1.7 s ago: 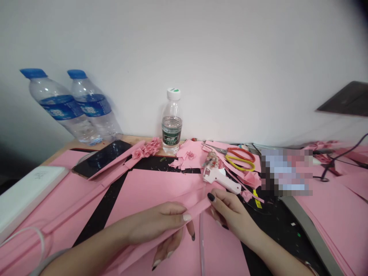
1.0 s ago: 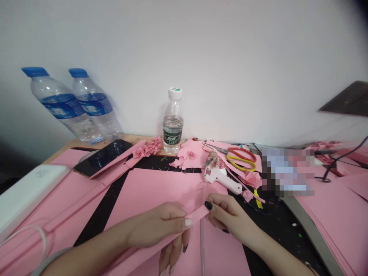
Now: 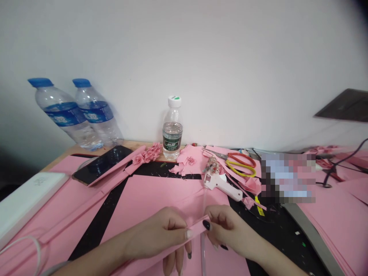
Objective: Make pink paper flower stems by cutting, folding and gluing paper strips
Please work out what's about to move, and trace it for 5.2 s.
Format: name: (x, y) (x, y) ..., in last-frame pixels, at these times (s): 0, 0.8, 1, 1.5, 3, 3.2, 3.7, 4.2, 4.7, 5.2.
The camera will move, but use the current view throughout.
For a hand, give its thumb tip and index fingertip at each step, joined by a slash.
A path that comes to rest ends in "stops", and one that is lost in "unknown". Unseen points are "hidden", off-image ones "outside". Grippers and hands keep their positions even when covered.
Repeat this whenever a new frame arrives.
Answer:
folded pink paper strip: (166, 252) (164, 258) (164, 259) (164, 256) (169, 232) stops
left hand: (199, 236)/(187, 257) (201, 238)/(185, 261) (201, 238)/(184, 262) (199, 239)/(181, 261) (191, 221)/(182, 242) (190, 221)/(181, 240) stops
right hand: (199, 227)/(211, 235) (198, 232)/(214, 234) (198, 232)/(215, 234) (198, 229)/(213, 234) (213, 213)/(202, 190) (207, 216)/(196, 194) (202, 222)/(192, 200) (201, 233)/(188, 214) (214, 206)/(219, 218) (213, 203)/(227, 217)

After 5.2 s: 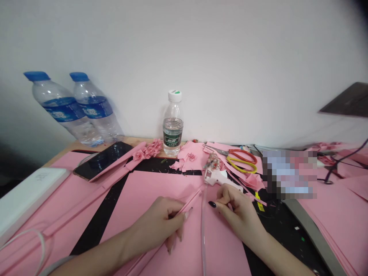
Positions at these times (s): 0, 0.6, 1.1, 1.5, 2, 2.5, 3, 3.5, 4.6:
right hand: (214, 198)/(227, 212) (225, 188)/(221, 215) (211, 199)/(206, 200) (218, 196)/(234, 212) (219, 196)/(226, 210) (204, 215)/(194, 197) (198, 229)/(189, 208) (205, 215)/(206, 220) (215, 208)/(202, 196)

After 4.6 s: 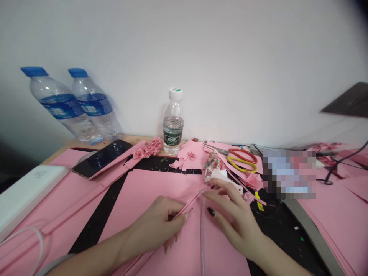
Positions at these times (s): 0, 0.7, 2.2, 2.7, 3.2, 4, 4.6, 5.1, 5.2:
folded pink paper strip: (169, 228) (169, 228) (167, 223) (169, 219) (166, 225) (166, 224) (165, 220) stops
left hand: (190, 216)/(178, 233) (188, 219)/(177, 235) (191, 202)/(192, 214) (187, 192)/(183, 206) (190, 197)/(183, 216) (190, 197)/(183, 216) (187, 195)/(181, 210) stops
right hand: (215, 208)/(202, 196) (210, 200)/(201, 187) (219, 193)/(221, 203) (218, 195)/(216, 204) (204, 213)/(194, 188) (203, 222)/(201, 220) (225, 192)/(236, 210) (223, 191)/(225, 208) (225, 190)/(229, 212)

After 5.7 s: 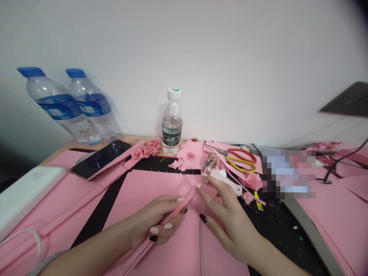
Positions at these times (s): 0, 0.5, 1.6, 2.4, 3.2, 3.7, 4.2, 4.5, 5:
right hand: (209, 213)/(198, 189) (198, 223)/(188, 204) (208, 199)/(198, 185) (207, 200)/(197, 186) (203, 210)/(190, 195) (204, 208)/(191, 193) (205, 206)/(193, 189) (208, 199)/(198, 183) (209, 199)/(200, 183)

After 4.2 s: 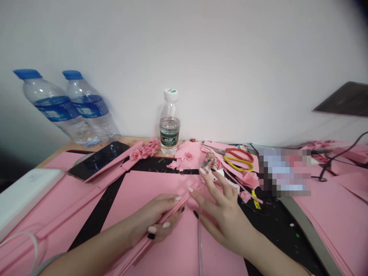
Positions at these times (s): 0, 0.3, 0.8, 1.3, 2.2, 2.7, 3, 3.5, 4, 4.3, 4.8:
folded pink paper strip: (160, 222) (160, 221) (160, 221) (160, 234) (157, 229) (159, 246) (172, 212) (179, 196) (179, 190) stops
left hand: (185, 196)/(180, 210) (183, 196)/(179, 210) (184, 196)/(179, 211) (192, 216)/(184, 229) (187, 202)/(180, 221) (197, 225)/(188, 240) (184, 218)/(178, 225) (172, 195)/(173, 195) unknown
right hand: (203, 205)/(191, 189) (206, 198)/(196, 182) (207, 198)/(198, 182) (211, 201)/(213, 212) (216, 199)/(208, 195) (202, 202)/(218, 218) (218, 194)/(226, 209) (214, 197)/(209, 197) (217, 193)/(211, 193) (218, 190)/(209, 189) (216, 192)/(215, 201)

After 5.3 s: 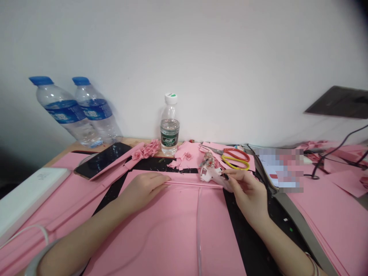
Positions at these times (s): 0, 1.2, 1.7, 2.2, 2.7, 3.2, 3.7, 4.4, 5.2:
folded pink paper strip: (178, 183) (178, 180) (182, 187) (183, 186) (184, 190) (185, 200) (185, 205) (186, 196) (183, 185)
left hand: (166, 181)/(170, 183) (165, 180)/(168, 179) (169, 186)/(172, 183) (168, 185)/(170, 177) (170, 190)/(173, 189) (173, 195)/(172, 200) (168, 200)/(170, 207) (175, 192)/(179, 180) (190, 194)/(190, 202)
right hand: (229, 176)/(228, 183) (224, 179)/(221, 183) (212, 190)/(206, 188) (217, 188)/(209, 185) (219, 189)/(213, 189) (207, 201)/(208, 208) (205, 205)/(208, 214) (211, 196)/(205, 199) (191, 212)/(192, 214)

